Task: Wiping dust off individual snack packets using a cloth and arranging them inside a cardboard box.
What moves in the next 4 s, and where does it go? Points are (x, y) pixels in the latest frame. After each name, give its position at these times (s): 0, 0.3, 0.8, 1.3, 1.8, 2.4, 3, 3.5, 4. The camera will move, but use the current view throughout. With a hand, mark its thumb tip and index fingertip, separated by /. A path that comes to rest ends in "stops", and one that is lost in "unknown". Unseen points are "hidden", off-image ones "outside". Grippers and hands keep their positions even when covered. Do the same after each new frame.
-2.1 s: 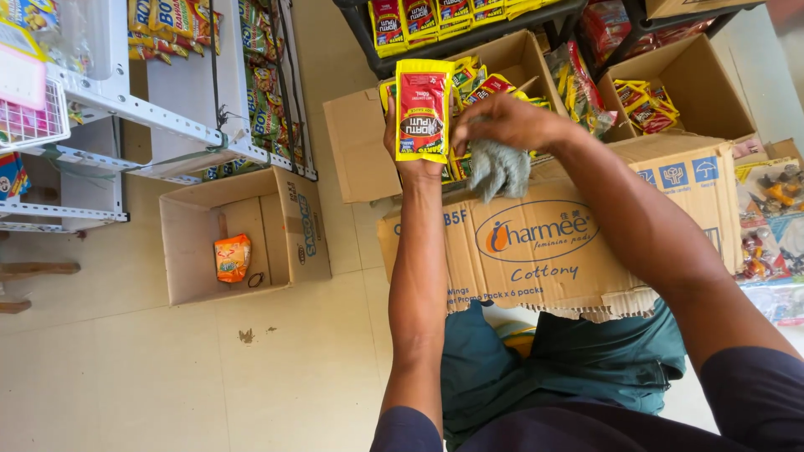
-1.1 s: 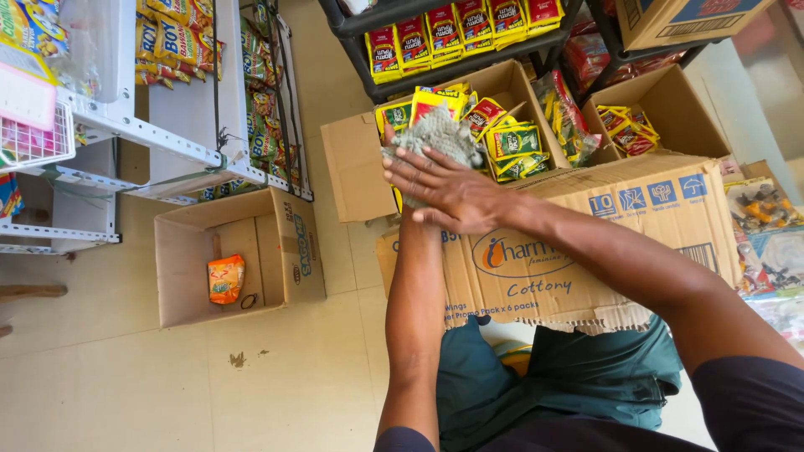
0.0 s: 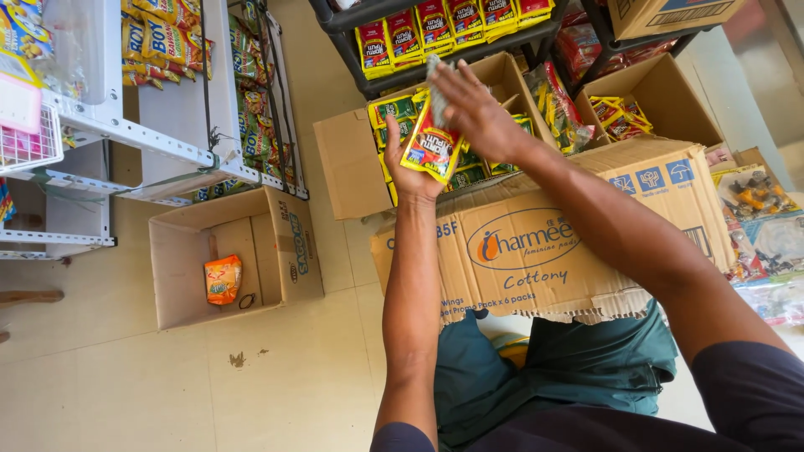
red and yellow sachet strip: (432, 138) (409, 127) (415, 114) (420, 138) (419, 130) (418, 140) (417, 193) stops
grey knitted cloth: (438, 88) (430, 112) (423, 120) (442, 81) (442, 155) (428, 161) (436, 134) (440, 117) (451, 115)
left hand: (385, 116)/(438, 100) (367, 124)/(400, 102) (363, 128)/(405, 105) (364, 126)/(405, 103) (367, 127)/(404, 102) (399, 132)/(435, 117) (383, 124)/(441, 95) (390, 153)/(391, 122) (394, 153)/(395, 124)
right hand: (448, 110)/(435, 73) (415, 166)/(393, 123) (416, 171)/(389, 145) (427, 119)/(414, 83) (427, 165)/(426, 146) (420, 162)/(421, 151) (415, 195)/(399, 153) (407, 188)/(389, 141) (415, 182)/(409, 131)

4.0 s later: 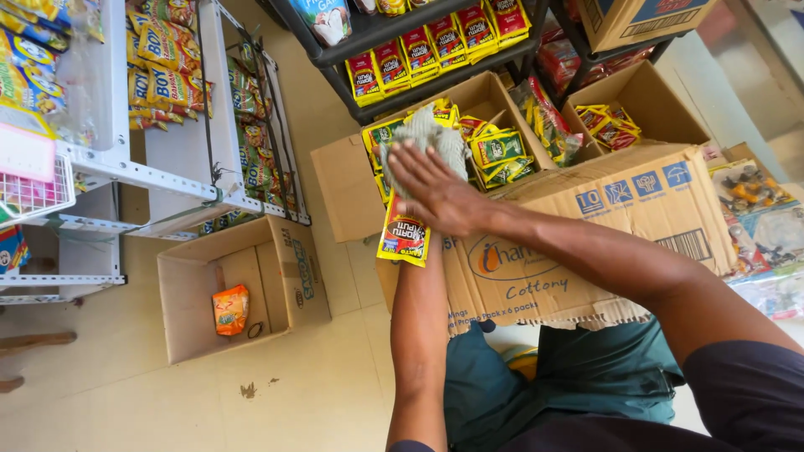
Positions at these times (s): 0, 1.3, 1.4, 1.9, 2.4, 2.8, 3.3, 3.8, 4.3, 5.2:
red and yellow sachet strip: (406, 213) (410, 140) (408, 144) (416, 188) (411, 166) (403, 199) (413, 193) (411, 212) (412, 186) (418, 189)
grey knitted cloth: (430, 138) (408, 178) (405, 188) (426, 95) (404, 218) (384, 171) (420, 108) (425, 142) (461, 82) (483, 59)
left hand: (380, 176)/(379, 148) (361, 146)/(406, 108) (355, 153)/(404, 114) (372, 143)/(430, 111) (361, 158)/(394, 120) (363, 178)/(372, 135) (370, 143)/(424, 111) (373, 148)/(412, 123) (368, 148)/(419, 117) (376, 147)/(431, 120)
right hand: (399, 204)/(391, 155) (400, 244)/(376, 218) (397, 253)/(371, 225) (421, 119)/(428, 82) (396, 286)/(370, 254) (396, 203)/(374, 168) (421, 137)/(423, 105) (403, 182)/(409, 131) (493, 53)/(455, 61) (481, 44)/(478, 41)

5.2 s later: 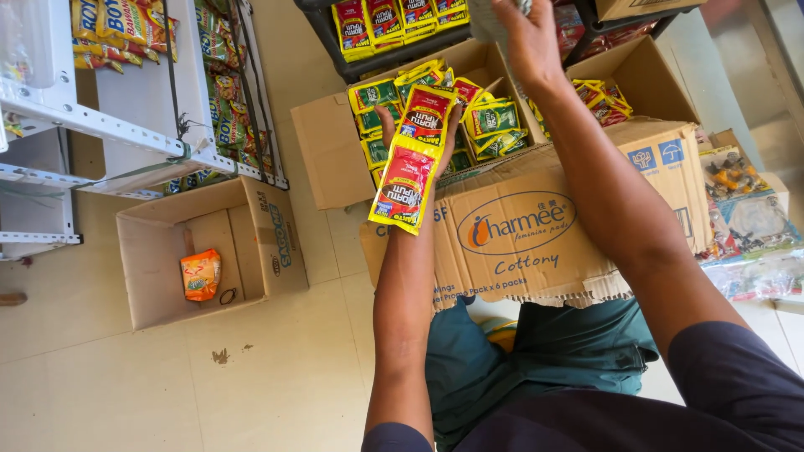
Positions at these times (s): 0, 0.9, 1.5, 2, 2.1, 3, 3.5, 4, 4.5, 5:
red and yellow sachet strip: (413, 158) (405, 189) (406, 161) (404, 158) (404, 159) (406, 166) (414, 139) (412, 136) (415, 154) (404, 170)
grey knitted cloth: (492, 18) (410, 125) (421, 74) (441, 77) (463, 97) (438, 79) (395, 169) (400, 171) (456, 52) (417, 94)
left hand: (371, 110)/(431, 84) (381, 101)/(418, 71) (367, 110)/(420, 83) (358, 120)/(413, 92) (366, 116)/(417, 90) (373, 107)/(416, 77) (368, 114)/(416, 85) (362, 115)/(417, 80) (369, 104)/(436, 78) (368, 109)/(421, 88)
right hand: outside (433, 114)/(411, 80) (419, 89)/(440, 53) (473, 62)/(456, 48) (488, 59)/(460, 58) (417, 120)/(406, 81) (410, 219)/(377, 210) (418, 217)/(384, 209) (473, 66)/(451, 36) (428, 121)/(413, 77)

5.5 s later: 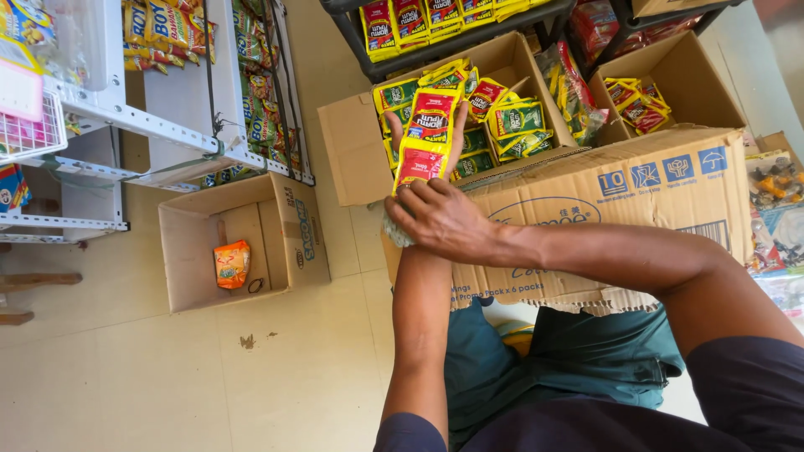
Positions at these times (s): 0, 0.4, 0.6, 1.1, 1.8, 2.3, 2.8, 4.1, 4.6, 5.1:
red and yellow sachet strip: (427, 141) (440, 123) (448, 117) (438, 125) (447, 113) (444, 121) (431, 157) (441, 150) (445, 151) (497, 83)
grey knitted cloth: (398, 229) (469, 79) (476, 64) (444, 81) (471, 70) (469, 111) (438, 145) (504, 68) (504, 73) (545, 36)
left hand: (380, 115)/(431, 82) (391, 109)/(450, 88) (395, 107)/(450, 80) (400, 110)/(444, 84) (402, 106)/(449, 81) (404, 106)/(449, 85) (394, 112)/(453, 90) (427, 109)/(469, 81) (441, 107)/(471, 86) (434, 122)/(458, 125)
right hand: (412, 228)/(388, 201) (459, 124)/(449, 83) (472, 83)/(472, 37) (456, 102)/(430, 56) (478, 78)/(466, 41) (474, 120)/(453, 98) (450, 165)/(420, 142) (478, 87)/(486, 69) (486, 85)/(487, 72) (534, 38)/(534, 23)

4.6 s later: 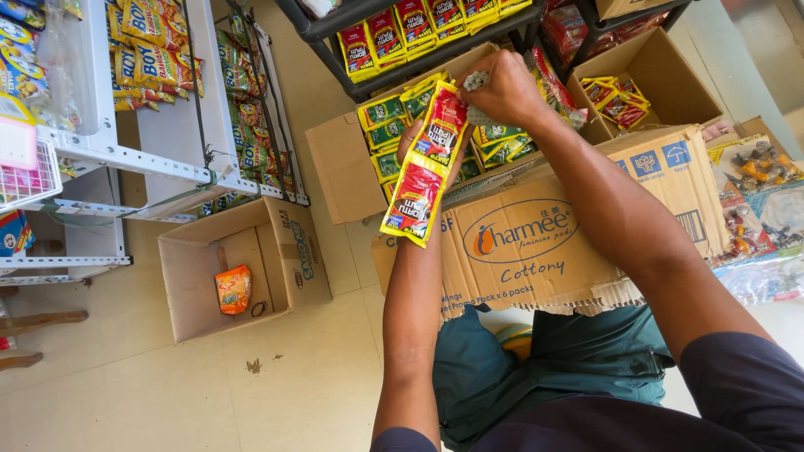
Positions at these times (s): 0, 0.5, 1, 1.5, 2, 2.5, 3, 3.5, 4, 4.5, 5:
red and yellow sachet strip: (427, 161) (472, 91) (433, 140) (425, 121) (425, 159) (432, 136) (424, 140) (435, 138) (449, 114) (453, 66) (420, 133)
grey knitted cloth: (476, 82) (512, 44) (489, 166) (432, 147) (402, 123) (413, 132) (449, 92) (488, 98) (502, 78) (479, 70) (461, 166)
left hand: (419, 119)/(446, 96) (417, 132)/(441, 133) (412, 119)/(452, 108) (394, 113)/(428, 98) (394, 122)/(415, 92) (407, 123)/(431, 99) (397, 123)/(420, 101) (402, 120)/(444, 98) (405, 114)/(459, 107) (420, 112)/(476, 130) (383, 116)/(430, 91)
right hand: (461, 94)/(460, 82) (502, 46)/(501, 32) (433, 188)/(427, 184) (405, 209)/(384, 186) (402, 146)/(385, 101) (421, 171)/(397, 142) (444, 101)/(427, 80) (472, 55)/(467, 63) (482, 42)/(487, 40) (456, 71)/(464, 62) (441, 170)/(440, 154)

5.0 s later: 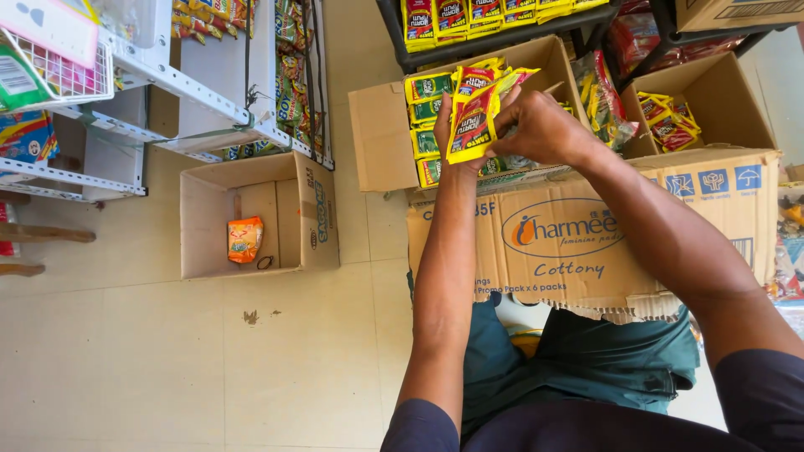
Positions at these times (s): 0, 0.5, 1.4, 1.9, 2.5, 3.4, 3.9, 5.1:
red and yellow sachet strip: (477, 113) (487, 105) (504, 108) (507, 112) (475, 82) (483, 93) (474, 96) (496, 118)
grey knitted cloth: (515, 153) (552, 131) (566, 92) (573, 82) (452, 117) (496, 123) (508, 97) (516, 35)
left hand: (441, 90)/(494, 72) (446, 90)/(483, 75) (470, 93)/(518, 77) (476, 95)/(528, 81) (440, 94)/(475, 69) (452, 101)/(487, 76) (446, 101)/(477, 80) (469, 115)/(501, 87)
right hand: (493, 153)/(495, 137) (530, 64)/(536, 95) (551, 35)/(555, 35) (577, 17)/(575, 23) (464, 145)/(449, 101) (506, 147)/(493, 118) (505, 131)/(501, 103) (505, 76)/(513, 40)

